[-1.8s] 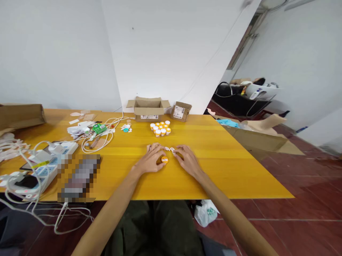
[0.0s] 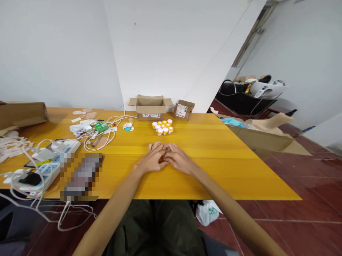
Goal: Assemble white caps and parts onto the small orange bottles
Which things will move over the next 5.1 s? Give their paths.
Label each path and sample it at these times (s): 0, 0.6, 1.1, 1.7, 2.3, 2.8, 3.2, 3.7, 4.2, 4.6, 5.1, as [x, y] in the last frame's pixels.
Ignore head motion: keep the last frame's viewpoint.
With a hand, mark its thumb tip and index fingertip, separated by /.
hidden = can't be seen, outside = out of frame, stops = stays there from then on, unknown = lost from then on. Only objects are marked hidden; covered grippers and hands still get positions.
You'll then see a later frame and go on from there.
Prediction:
left hand: [168, 163]/[169, 157] [168, 162]/[170, 156] [166, 162]/[168, 159] [166, 160]/[169, 156] [153, 149]/[161, 146] [148, 148]/[155, 141] [149, 146]/[155, 143] [148, 144]/[152, 143] [162, 153]/[164, 149] [167, 160]/[165, 156] [167, 159]/[165, 157]
right hand: [165, 158]/[164, 163] [165, 159]/[164, 163] [173, 156]/[170, 158] [175, 156]/[170, 157] [175, 155]/[171, 152] [180, 151]/[175, 151] [183, 151]/[176, 150] [182, 152]/[175, 151] [181, 148]/[176, 149] [170, 156]/[164, 158] [169, 158]/[163, 158]

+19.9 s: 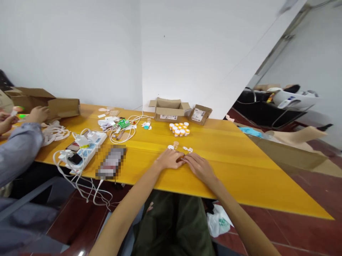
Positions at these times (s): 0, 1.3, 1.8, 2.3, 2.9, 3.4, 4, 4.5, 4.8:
left hand: [183, 162]/[181, 160] [187, 167]/[186, 163] [187, 167]/[187, 163] [187, 166]/[187, 162] [186, 167]/[186, 161] [168, 170]/[167, 159] [123, 159]/[122, 150] [125, 159]/[124, 151] [130, 159]/[129, 149]

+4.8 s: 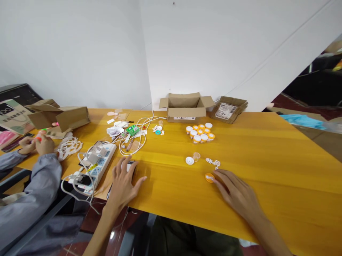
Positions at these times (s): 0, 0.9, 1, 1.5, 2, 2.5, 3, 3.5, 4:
small white plastic part: [217, 168] [217, 168] [217, 168] [217, 168] [217, 163] [212, 161] [208, 161] stops
left hand: [142, 176]/[139, 163] [199, 184]/[199, 172] [201, 184]/[201, 172] [206, 180]/[207, 177] [204, 178]/[204, 176] [198, 172]/[199, 168] [186, 162]/[189, 155] [187, 164]/[191, 158] [188, 163]/[194, 160]
right hand: [216, 179]/[210, 172] [220, 175]/[211, 171] [219, 175]/[211, 171] [218, 173]/[210, 171] [217, 163]/[212, 159] [209, 160]/[205, 159] [209, 161]/[204, 162] [209, 162]/[203, 162] [213, 161]/[206, 163]

